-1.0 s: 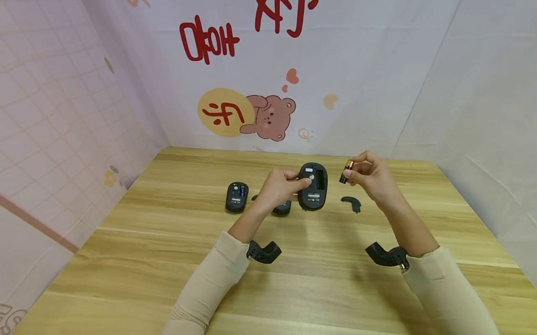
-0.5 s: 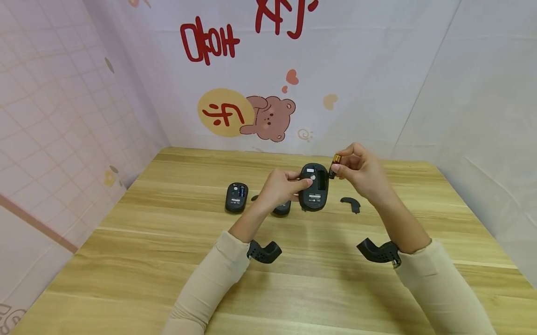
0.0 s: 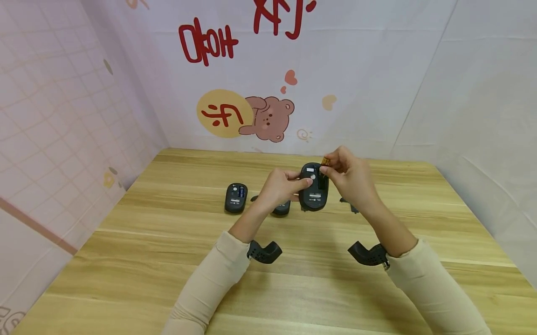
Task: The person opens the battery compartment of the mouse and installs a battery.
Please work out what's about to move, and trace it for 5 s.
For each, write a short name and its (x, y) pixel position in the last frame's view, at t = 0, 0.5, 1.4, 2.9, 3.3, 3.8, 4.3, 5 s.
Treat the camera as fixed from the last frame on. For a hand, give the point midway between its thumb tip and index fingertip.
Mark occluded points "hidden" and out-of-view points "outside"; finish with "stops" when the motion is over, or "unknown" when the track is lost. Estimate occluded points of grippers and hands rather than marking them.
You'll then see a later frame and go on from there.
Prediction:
black and gold battery: (324, 168) (323, 171) (322, 177) (323, 180) stops
right hand: (325, 165) (323, 168) (323, 174) stops

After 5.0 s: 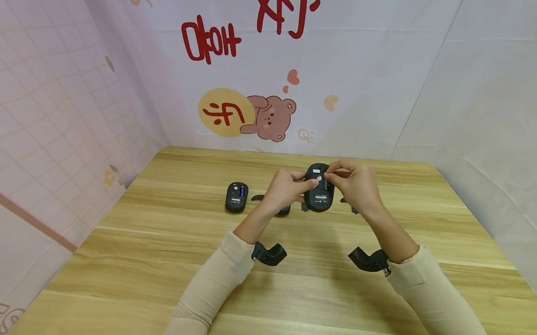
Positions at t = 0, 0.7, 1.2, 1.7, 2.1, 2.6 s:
black wireless mouse: (319, 187) (319, 188) (327, 185) (335, 186) (334, 195) (328, 199)
black and gold battery: (326, 182) (326, 182) (333, 178) (341, 178) (338, 189) (333, 194)
left hand: (319, 178) (319, 178) (325, 176) (334, 177) (334, 189) (327, 196)
right hand: (328, 176) (330, 174) (341, 169) (359, 174) (357, 181) (355, 184)

